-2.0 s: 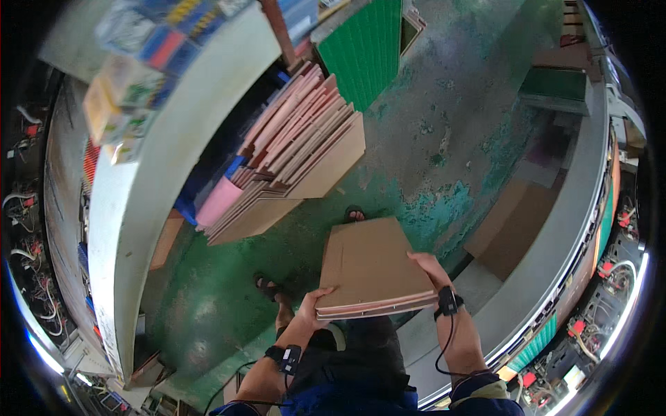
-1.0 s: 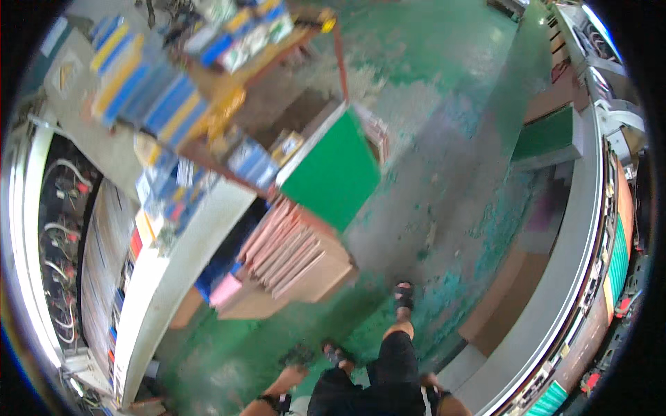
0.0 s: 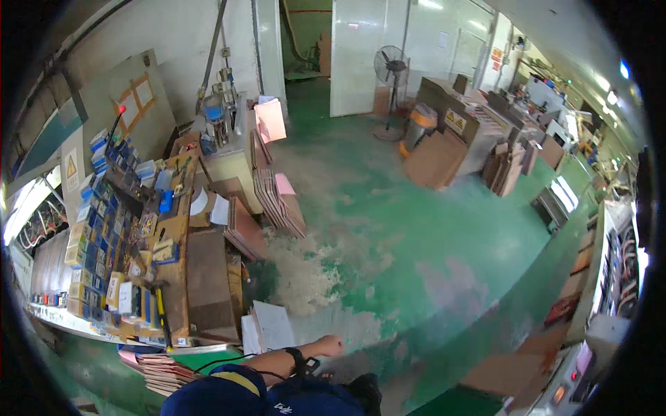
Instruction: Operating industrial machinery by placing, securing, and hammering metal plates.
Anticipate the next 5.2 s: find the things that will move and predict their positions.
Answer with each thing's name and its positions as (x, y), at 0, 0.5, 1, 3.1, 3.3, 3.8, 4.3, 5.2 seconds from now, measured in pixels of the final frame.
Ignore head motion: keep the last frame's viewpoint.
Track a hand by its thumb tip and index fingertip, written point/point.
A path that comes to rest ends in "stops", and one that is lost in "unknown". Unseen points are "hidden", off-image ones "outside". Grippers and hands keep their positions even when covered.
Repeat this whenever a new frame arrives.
left hand: (339, 354)/(335, 351) (334, 289)/(331, 290) (340, 188)/(336, 192) (287, 91)/(287, 92) (276, 83)/(276, 84) (277, 74)/(279, 75) (247, 38)/(245, 38) (258, 28)/(258, 28)
right hand: (385, 400)/(387, 400) (455, 272)/(457, 276) (425, 217)/(424, 219) (331, 94)/(331, 95) (323, 91)/(323, 92) (293, 75)/(293, 76) (273, 74)/(273, 76) (252, 77)/(252, 78)

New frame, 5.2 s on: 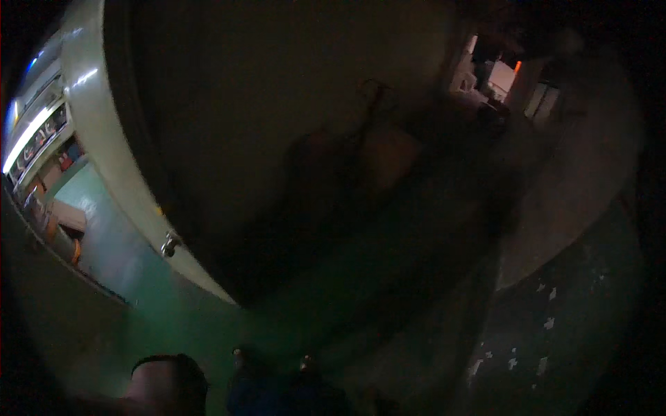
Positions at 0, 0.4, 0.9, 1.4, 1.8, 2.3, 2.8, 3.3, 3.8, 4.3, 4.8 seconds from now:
right hand: (357, 374)/(357, 373) (347, 376)/(348, 375) (272, 369)/(271, 365) (218, 325)/(222, 325) (157, 260)/(162, 265) (152, 254)/(155, 257) (145, 204)/(148, 204) (131, 160)/(133, 161) (136, 161)/(138, 162) (140, 111)/(141, 113) (146, 121)/(147, 123)

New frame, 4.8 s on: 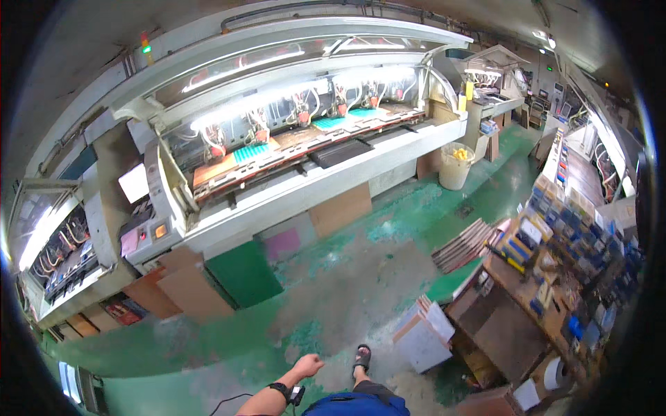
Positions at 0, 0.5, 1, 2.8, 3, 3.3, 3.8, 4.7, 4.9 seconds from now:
left hand: (325, 364)/(320, 365) (314, 291)/(315, 296) (377, 202)/(377, 205) (499, 153)/(496, 154) (503, 149)/(501, 150) (512, 138)/(511, 139) (512, 136)/(512, 138) (521, 119)/(520, 119) (531, 126)/(530, 127)
right hand: (412, 411)/(415, 414) (394, 244)/(398, 249) (429, 318)/(428, 322) (539, 161)/(539, 164) (533, 178)/(533, 182) (530, 174)/(530, 177) (548, 155)/(549, 155) (526, 147)/(527, 148) (536, 137)/(536, 138)

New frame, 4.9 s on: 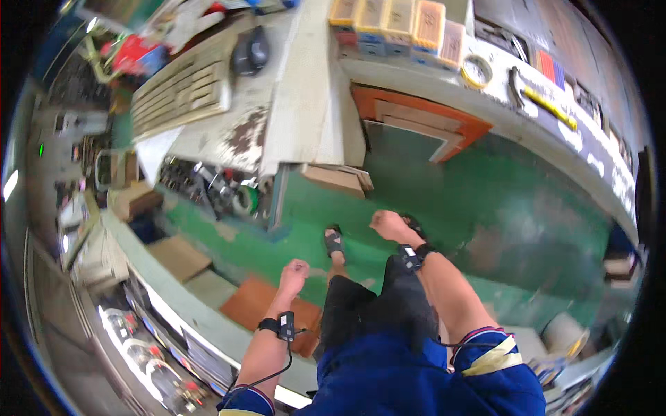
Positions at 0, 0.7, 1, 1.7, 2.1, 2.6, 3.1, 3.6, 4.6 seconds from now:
copper panel with brown backing: (339, 175) (339, 175) (339, 175) (338, 201) (358, 225) (552, 269) hidden hidden (617, 153)
copper panel with brown backing: hidden hidden hidden (338, 204) (355, 222) (549, 268) hidden (631, 135) (629, 138)
copper panel with brown backing: (333, 182) (333, 182) (323, 200) (370, 250) (422, 297) (472, 342) (603, 328) hidden hidden
copper panel with brown backing: hidden hidden (323, 198) (370, 251) (429, 300) (482, 349) (611, 329) hidden hidden
left hand: (308, 264)/(308, 264) (294, 177)/(290, 169) (289, 207)/(289, 200) (322, 209)/(323, 206) (352, 224)/(350, 221) (552, 267)/(549, 261) unknown
right hand: (374, 224)/(379, 223) (333, 207)/(338, 199) (320, 200)/(322, 194) (373, 273)/(374, 274) (418, 332)/(419, 332) (470, 369)/(470, 367) (595, 360)/(596, 357) unknown

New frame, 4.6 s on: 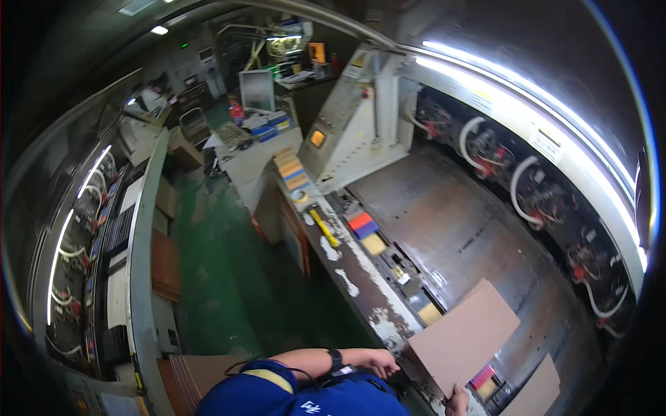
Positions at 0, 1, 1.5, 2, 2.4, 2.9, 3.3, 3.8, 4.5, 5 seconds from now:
copper panel with brown backing: (465, 338) (440, 234) (395, 151) (378, 211) (397, 185) (395, 185) (403, 187) stops
copper panel with brown backing: (463, 341) (463, 341) (463, 341) (463, 341) (463, 341) (463, 341) (463, 341) (466, 341) (491, 348) (555, 377)
copper panel with brown backing: (535, 391) (535, 391) (535, 391) (535, 391) (535, 391) (535, 391) (535, 391) (535, 391) (510, 402) (540, 413)
copper panel with brown backing: (536, 392) (536, 392) (536, 392) (536, 392) (536, 392) (536, 392) (536, 392) (536, 392) (513, 409) (544, 413)
left hand: (401, 366)/(395, 371) (422, 207)/(428, 209) (359, 112)/(374, 117) (338, 218)/(343, 225) (359, 192)/(354, 194) (358, 198)/(355, 191) (370, 220)/(364, 221) (399, 338)/(392, 342) (419, 354)/(420, 348) (521, 379)/(521, 367)
right hand: (454, 385)/(450, 389) (474, 285)/(482, 269) (427, 169)/(430, 169) (413, 234)/(406, 241) (395, 223)/(392, 226) (382, 226)/(388, 230) (388, 238)/(390, 247) outside outside unknown

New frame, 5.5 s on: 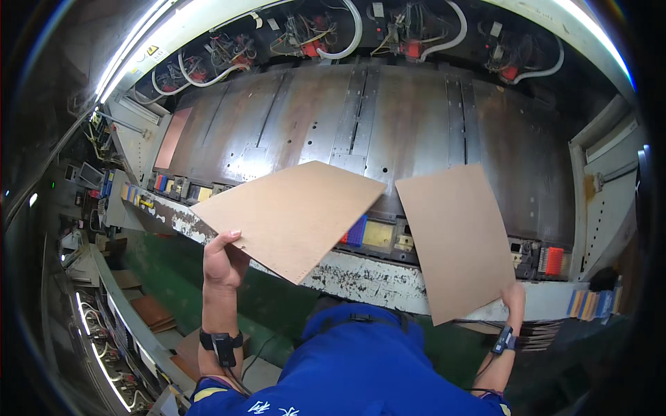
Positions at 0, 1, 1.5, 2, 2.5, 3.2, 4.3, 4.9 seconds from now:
copper panel with brown backing: (293, 215) (338, 207) (346, 142) stops
copper panel with brown backing: (458, 239) (463, 235) (463, 235) (463, 235) (452, 238) (505, 206) (544, 165) (544, 165)
copper panel with brown backing: (458, 241) (460, 235) (460, 235) (460, 235) (450, 240) (438, 242) (432, 148) (457, 236)
left hand: (233, 231)/(239, 211) (303, 250)/(310, 251) (315, 180)/(308, 183) (318, 186)/(305, 180) (399, 286)/(399, 288) (425, 299)/(419, 301) (386, 275)/(400, 256) (435, 280)/(435, 277)
right hand: (498, 280)/(505, 272) (393, 229)/(391, 233) (372, 196)/(378, 201) (366, 200)/(376, 198) (491, 261)/(503, 259) (539, 233)/(535, 230) (506, 210)/(502, 203) (497, 231)/(491, 237)

